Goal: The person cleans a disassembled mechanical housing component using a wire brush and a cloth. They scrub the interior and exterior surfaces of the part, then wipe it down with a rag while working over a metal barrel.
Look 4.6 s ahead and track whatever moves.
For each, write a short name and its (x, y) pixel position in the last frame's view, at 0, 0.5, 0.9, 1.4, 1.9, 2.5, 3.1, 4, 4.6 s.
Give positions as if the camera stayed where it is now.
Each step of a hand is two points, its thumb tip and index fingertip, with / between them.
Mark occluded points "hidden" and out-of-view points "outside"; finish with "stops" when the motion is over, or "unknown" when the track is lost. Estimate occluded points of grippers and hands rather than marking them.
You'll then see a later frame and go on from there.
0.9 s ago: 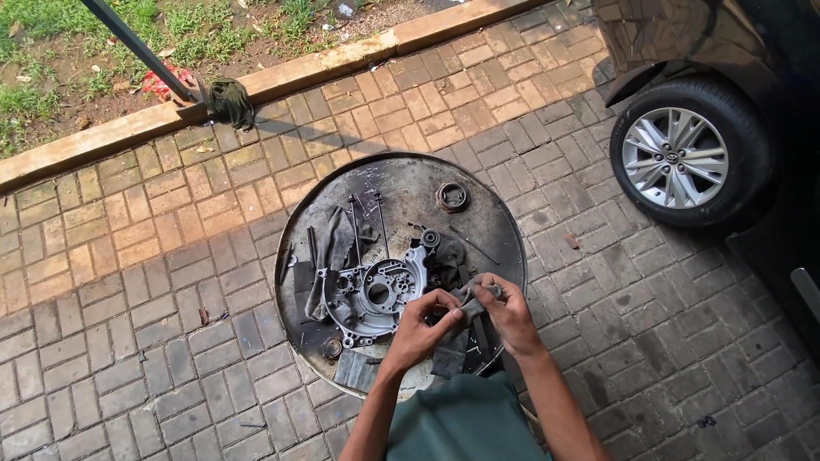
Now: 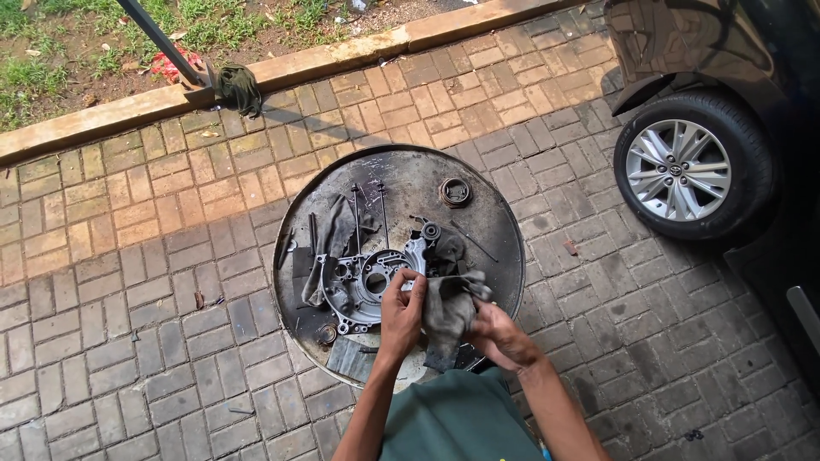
grey cloth rag: (448, 314) (473, 307) (504, 308) (449, 266) (428, 260) (429, 264) (420, 239) (425, 334) (456, 349)
left hand: (421, 279)/(428, 285) (427, 284)/(428, 297) (490, 341)/(489, 337) (391, 310)/(396, 313) (401, 315)/(402, 308) (399, 316)/(401, 308) (400, 317)/(402, 307) stops
right hand: (466, 321)/(450, 293) (503, 319)/(493, 312) (513, 293)/(500, 285) (445, 257)/(441, 247) (435, 279)/(427, 270) (434, 282)/(430, 282) (436, 258)/(417, 240) (447, 355)/(409, 343) (472, 328)/(468, 322)

